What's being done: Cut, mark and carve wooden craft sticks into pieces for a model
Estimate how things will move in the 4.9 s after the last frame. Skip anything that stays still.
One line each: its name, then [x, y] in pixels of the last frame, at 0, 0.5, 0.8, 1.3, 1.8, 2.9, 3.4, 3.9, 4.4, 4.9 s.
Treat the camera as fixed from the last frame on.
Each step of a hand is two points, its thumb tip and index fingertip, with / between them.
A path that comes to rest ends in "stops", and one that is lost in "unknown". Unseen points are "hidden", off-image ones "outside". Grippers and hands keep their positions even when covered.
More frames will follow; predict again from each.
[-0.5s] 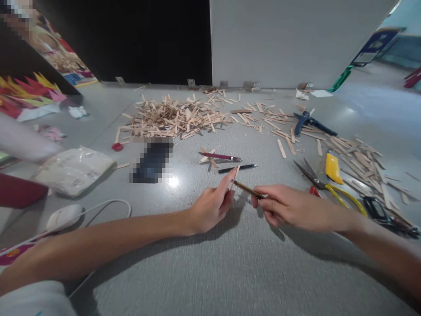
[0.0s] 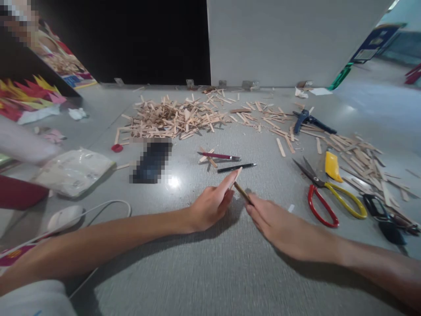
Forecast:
wooden craft stick: [236, 179] [238, 179] [243, 184] [236, 176] [233, 169] [239, 180] [237, 174] [233, 182] [238, 177] [238, 200]
slim yellow and black craft knife: [245, 195] [244, 196] [252, 199] [256, 191] [252, 186] [246, 193] [241, 188] [254, 184] [252, 188] [253, 202]
left hand: [232, 192]/[239, 171] [234, 193]/[241, 172] [232, 199]/[246, 176] [233, 193]/[238, 164] [232, 184]/[234, 195] [229, 188]/[226, 200] [230, 183]/[227, 198] [230, 175]/[228, 168] [240, 193]/[233, 178] [239, 209]/[244, 197]
right hand: [240, 210]/[239, 217] [240, 214]/[246, 220] [243, 215]/[259, 223] [258, 198]/[252, 194] [256, 187]/[264, 209] [242, 195]/[250, 204] [229, 198]/[239, 208] [252, 180]/[260, 197] [254, 192]/[260, 206] [255, 202]/[267, 217]

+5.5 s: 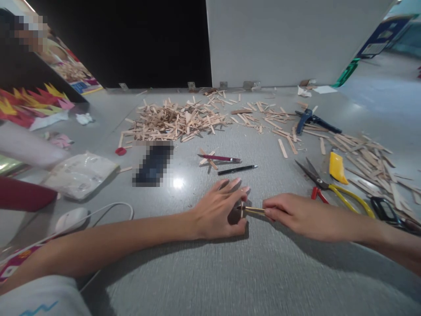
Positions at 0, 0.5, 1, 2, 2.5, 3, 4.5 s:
wooden craft stick: [242, 210] [242, 211] [244, 217] [253, 240] [254, 240] [242, 236] [226, 198]
slim yellow and black craft knife: [257, 211] [259, 212] [256, 220] [265, 232] [267, 234] [285, 231] [263, 214]
left hand: [246, 223]/[249, 202] [254, 229]/[251, 198] [251, 240]/[248, 219] [242, 249]/[249, 249] [241, 249]/[250, 253] [239, 251]/[247, 253] [235, 191]/[238, 186]
right hand: [259, 215]/[276, 226] [264, 215]/[275, 228] [254, 224]/[247, 234] [264, 232]/[271, 250] [267, 238]/[265, 250] [281, 231]/[284, 246] [300, 239]/[268, 218]

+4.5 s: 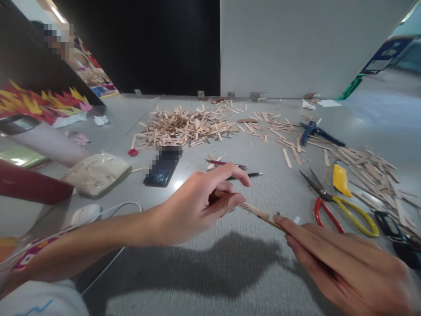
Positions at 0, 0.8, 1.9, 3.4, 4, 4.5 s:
slim yellow and black craft knife: [270, 219] [271, 219] [279, 221] [272, 224] [274, 226] [277, 229]
left hand: [245, 196]/[247, 192] [244, 195]/[247, 193] [252, 194]/[247, 202] [256, 208]/[252, 193] [249, 211]/[256, 198] [253, 199]/[254, 198]
right hand: [304, 244]/[274, 223] [300, 241]/[274, 221] [282, 223]/[268, 228] [288, 239]/[266, 222] [288, 242]/[263, 223] [284, 233]/[264, 228]

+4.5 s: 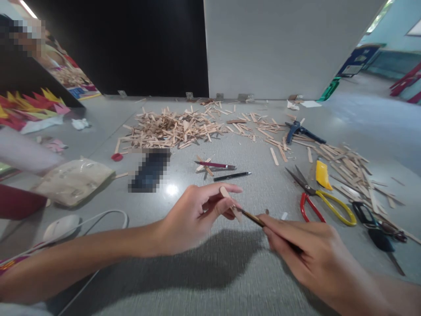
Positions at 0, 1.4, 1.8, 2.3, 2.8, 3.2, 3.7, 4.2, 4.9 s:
wooden craft stick: [230, 203] [230, 201] [229, 199] [221, 193] [221, 203] [230, 214] [239, 237] [238, 240] [232, 192]
slim yellow and black craft knife: [263, 226] [266, 217] [272, 218] [266, 213] [261, 210] [252, 211] [256, 211] stops
left hand: [238, 198]/[241, 198] [243, 191]/[243, 195] [241, 188]/[239, 191] [240, 198]/[230, 182] [230, 183]/[229, 184] [244, 218]/[240, 196] [248, 258]/[253, 215] [255, 266]/[257, 218] [240, 207]/[238, 206]
right hand: [269, 229]/[251, 226] [258, 215]/[264, 243] [273, 217]/[259, 223] [263, 209]/[256, 223] [262, 211]/[256, 220] [258, 210]/[245, 201] [251, 236]/[238, 232] [249, 239]/[245, 247] [259, 213]/[254, 214]

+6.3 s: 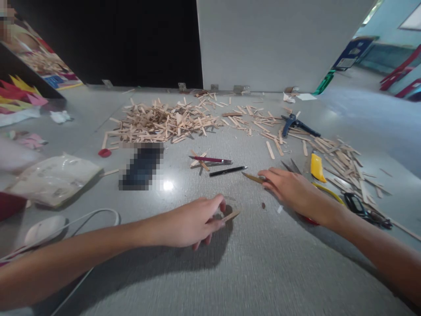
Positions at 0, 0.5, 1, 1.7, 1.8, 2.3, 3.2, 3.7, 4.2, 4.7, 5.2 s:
slim yellow and black craft knife: [257, 179] [263, 179] [273, 197] [252, 197] [251, 196] [250, 199] [257, 208] [259, 209] [260, 209] [262, 216] [258, 207]
left hand: [226, 223]/[222, 220] [225, 237]/[236, 218] [235, 226]/[238, 200] [237, 226]/[241, 199] [237, 226]/[242, 199] [240, 235]/[246, 206] [240, 232]/[243, 205] [239, 232]/[242, 206] [240, 232]/[245, 205] stops
right hand: [264, 183]/[258, 182] [264, 178]/[256, 182] [245, 203]/[250, 211] [233, 202]/[245, 217] [233, 202]/[244, 217] [234, 202]/[243, 219] [234, 204]/[237, 218] [235, 203]/[242, 219] [235, 205]/[239, 219] [236, 209]/[245, 222] [235, 203]/[243, 218]

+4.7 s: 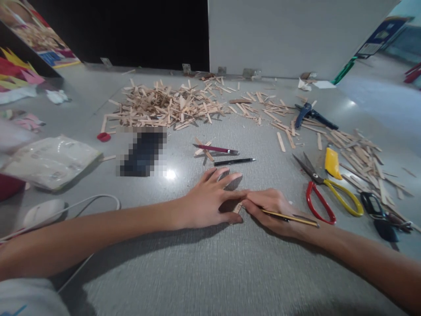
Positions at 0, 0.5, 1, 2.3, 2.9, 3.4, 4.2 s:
slim yellow and black craft knife: [284, 217] [281, 207] [284, 215] [282, 209] [284, 219] [283, 211] [284, 217]

